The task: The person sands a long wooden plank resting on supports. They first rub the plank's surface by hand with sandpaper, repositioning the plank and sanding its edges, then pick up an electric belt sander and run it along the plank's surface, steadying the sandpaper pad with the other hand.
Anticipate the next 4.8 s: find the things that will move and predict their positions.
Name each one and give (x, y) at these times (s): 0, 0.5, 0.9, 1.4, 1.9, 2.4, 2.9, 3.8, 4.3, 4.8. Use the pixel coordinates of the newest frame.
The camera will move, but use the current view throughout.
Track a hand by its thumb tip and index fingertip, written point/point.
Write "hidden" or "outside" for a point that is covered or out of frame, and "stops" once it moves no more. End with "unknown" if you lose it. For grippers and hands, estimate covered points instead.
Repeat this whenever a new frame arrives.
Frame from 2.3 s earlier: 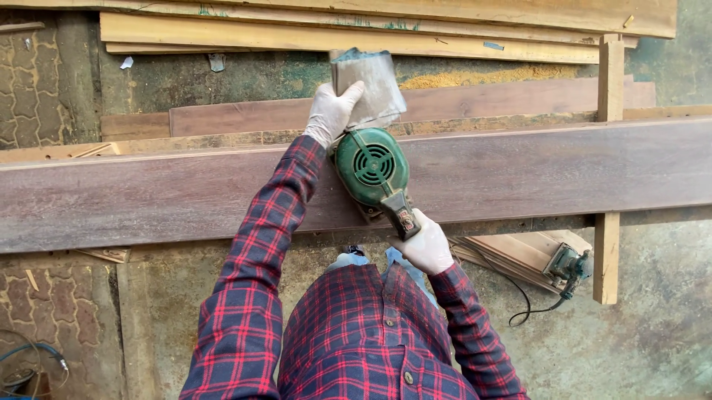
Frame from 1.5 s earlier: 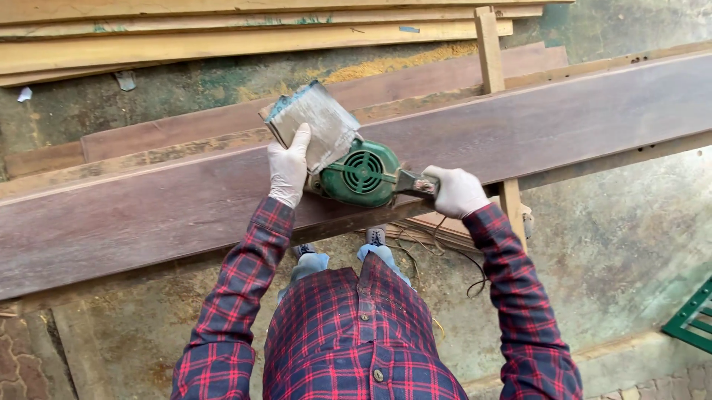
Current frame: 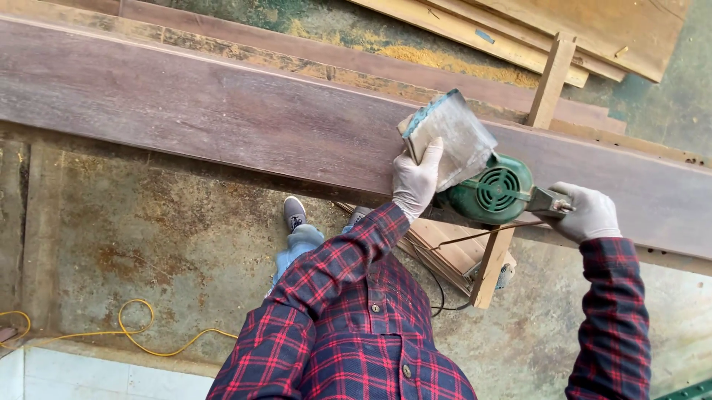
green electric sander: (495, 190) (425, 178) (359, 164) (405, 150) (517, 142) (574, 155) (550, 147) (427, 122) (370, 109) (285, 99)
folded sandpaper sheets: (449, 138) (371, 125) (293, 111) (346, 98) (477, 89) (546, 101) (518, 91) (377, 61) (314, 45) (215, 33)
left hand: (438, 142)/(437, 137) (358, 130)/(364, 137) (282, 115)/(290, 116) (337, 103)/(342, 105) (465, 92)/(465, 105) (535, 102)/(527, 110) (506, 92)/(504, 102) (366, 63)/(372, 74) (302, 46)/(310, 64) (205, 33)/(218, 41)
right hand: (533, 211)/(546, 192) (477, 196)/(484, 179) (425, 183)/(431, 169) (467, 168)/(476, 159) (552, 165)/(569, 148) (596, 180)/(612, 157) (576, 169)/(595, 150) (472, 147)/(488, 131) (418, 141)/(435, 120) (341, 132)/(358, 113)

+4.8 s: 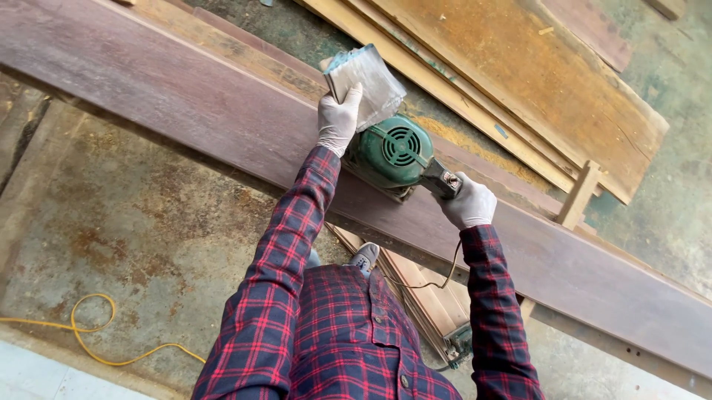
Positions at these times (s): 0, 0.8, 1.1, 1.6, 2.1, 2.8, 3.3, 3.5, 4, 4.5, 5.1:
green electric sander: (397, 152) (363, 126) (368, 132) (434, 170) (504, 207) (564, 242) (543, 234) (523, 228) (457, 210) (373, 186) (305, 169)
folded sandpaper sheets: (365, 86) (337, 54) (337, 61) (409, 108) (486, 151) (553, 189) (527, 179) (505, 171) (429, 149) (332, 121) (255, 102)
left hand: (359, 84)/(362, 91) (328, 53)/(330, 64) (332, 60)/(335, 64) (404, 108)/(403, 113) (480, 151)/(476, 158) (542, 190)/(535, 194) (519, 181)/(511, 185) (497, 173)/(492, 177) (423, 151)/(423, 156) (325, 124)/(329, 124) (248, 105)/(255, 106)
right hand: (433, 192)/(452, 181) (396, 177)/(414, 158) (405, 181)/(422, 166) (468, 206)/(485, 201) (531, 237)/(547, 233) (578, 267)/(594, 261) (560, 261)/(578, 253) (543, 257)/(561, 248) (484, 243)/(502, 232) (408, 222)/(426, 209) (348, 206)/(367, 194)

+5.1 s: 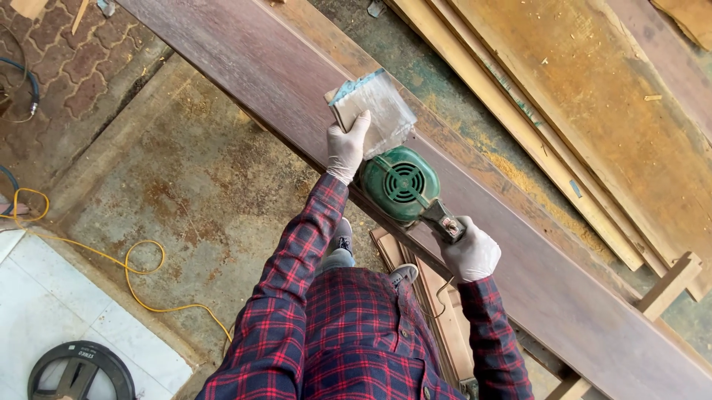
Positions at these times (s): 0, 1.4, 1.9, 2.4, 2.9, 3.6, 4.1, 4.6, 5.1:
green electric sander: (400, 184) (476, 235) (430, 225) (454, 237) (551, 287) (665, 359) (678, 351) (660, 334) (620, 302)
folded sandpaper sheets: (372, 111) (456, 168) (405, 156) (422, 166) (539, 218) (678, 301) (707, 296) (680, 278) (628, 241)
left hand: (366, 113)/(369, 115) (448, 169)/(448, 172) (401, 159)/(397, 157) (422, 169)/(409, 164) (535, 222)/(525, 217) (676, 301)/(655, 302) (705, 295)/(688, 289) (675, 276)/(647, 277) (623, 240)/(613, 240)
right hand: (433, 229)/(454, 221) (505, 272)/(520, 264) (483, 268)/(488, 260) (510, 285)/(517, 284) (588, 332)/(601, 334) (673, 395)/(692, 399) (675, 386)/(697, 396) (663, 371)/(683, 377) (621, 343)/(645, 347)

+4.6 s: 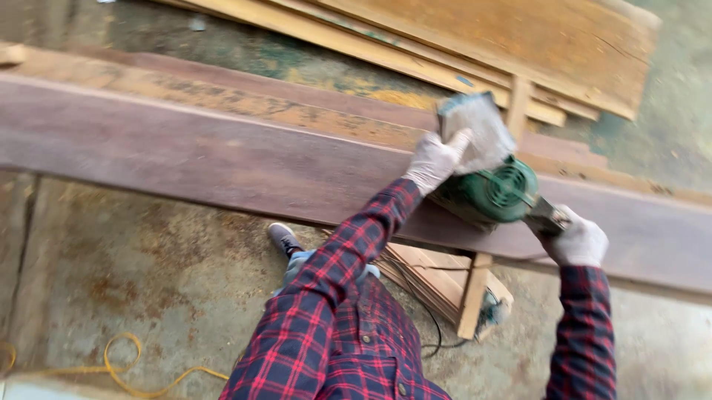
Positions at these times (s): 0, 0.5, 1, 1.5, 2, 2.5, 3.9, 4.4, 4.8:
green electric sander: (501, 190) (449, 180) (353, 176) (279, 163) (298, 162) (398, 180) (453, 235) (404, 224) (333, 223)
folded sandpaper sheets: (476, 132) (409, 124) (304, 115) (225, 100) (248, 98) (368, 108) (409, 185) (350, 176) (268, 178)
left hand: (468, 133)/(458, 146) (400, 126)/(403, 129) (296, 121)/(304, 136) (218, 104)/(230, 113) (240, 99)/(248, 104) (361, 110)/(365, 119) (398, 186)/(400, 181) (340, 180)/(347, 181) (259, 184)/(270, 189)
right hand: (529, 219)/(548, 215) (483, 215)/(504, 207) (390, 218)/(411, 200) (322, 207)/(341, 187) (340, 205)/(357, 189) (424, 228)/(444, 216) (496, 253)/(500, 236) (447, 239)/(457, 221) (384, 236)/(392, 219)

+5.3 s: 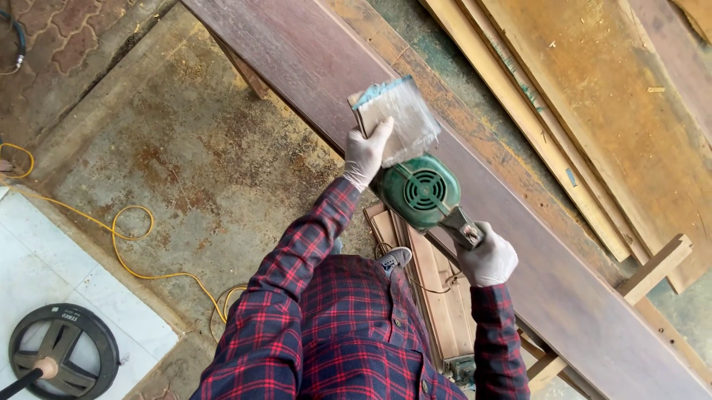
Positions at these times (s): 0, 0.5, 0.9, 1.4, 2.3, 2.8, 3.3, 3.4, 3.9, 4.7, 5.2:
green electric sander: (423, 192) (373, 139) (382, 141) (442, 169) (603, 278) (634, 315) (606, 304) (600, 303) (582, 305) (555, 272) (490, 205)
folded sandpaper sheets: (396, 120) (340, 62) (350, 65) (418, 94) (617, 211) (659, 255) (626, 241) (621, 239) (615, 239) (583, 203) (504, 132)
left hand: (388, 121)/(392, 129) (331, 61)/(336, 68) (343, 65)/(347, 72) (414, 95)/(416, 99) (614, 210)/(603, 217) (656, 252)/(639, 254) (624, 240)/(609, 244) (617, 238)/(602, 242) (610, 238)/(603, 241) (578, 201)/(564, 205) (500, 130)/(494, 141)
right hand: (454, 232)/(471, 228) (412, 182)/(428, 177) (421, 186)/(437, 178) (475, 214)/(489, 208) (605, 318)/(626, 325) (626, 348)/(647, 360) (603, 339)/(623, 345) (598, 338)/(618, 343) (571, 344)/(590, 350) (537, 317)/(560, 327) (485, 257)/(510, 259)

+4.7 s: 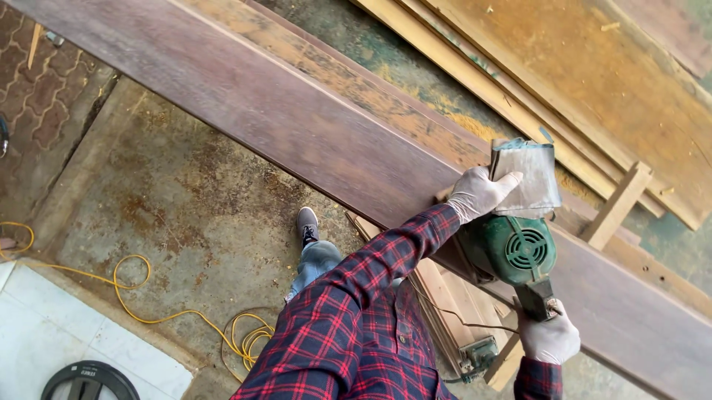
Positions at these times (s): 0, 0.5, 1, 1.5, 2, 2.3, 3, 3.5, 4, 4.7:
green electric sander: (518, 250) (439, 197) (375, 139) (310, 95) (284, 83) (270, 80) (222, 46) (278, 75) (327, 105) (374, 150)
folded sandpaper sheets: (525, 178) (430, 125) (359, 63) (286, 19) (250, 9) (232, 9) outside (240, 5) (296, 33) (344, 83)
left hand: (518, 177)/(510, 183) (425, 124)/(425, 135) (351, 63)/(348, 85) (276, 17)/(283, 32) (241, 7)/(249, 18) (221, 7)/(228, 15) outside (231, 2)/(240, 16) (287, 33)/(292, 48) (334, 83)/(340, 95)
right hand: (515, 297)/(540, 303) (449, 249)/(474, 245) (390, 194)/(414, 186) (338, 152)/(360, 145) (322, 134)/(343, 120) (313, 127)/(334, 116) (275, 94)/(296, 82) (313, 124)/(335, 114) (354, 153)/(376, 145) (399, 192)/(420, 180)

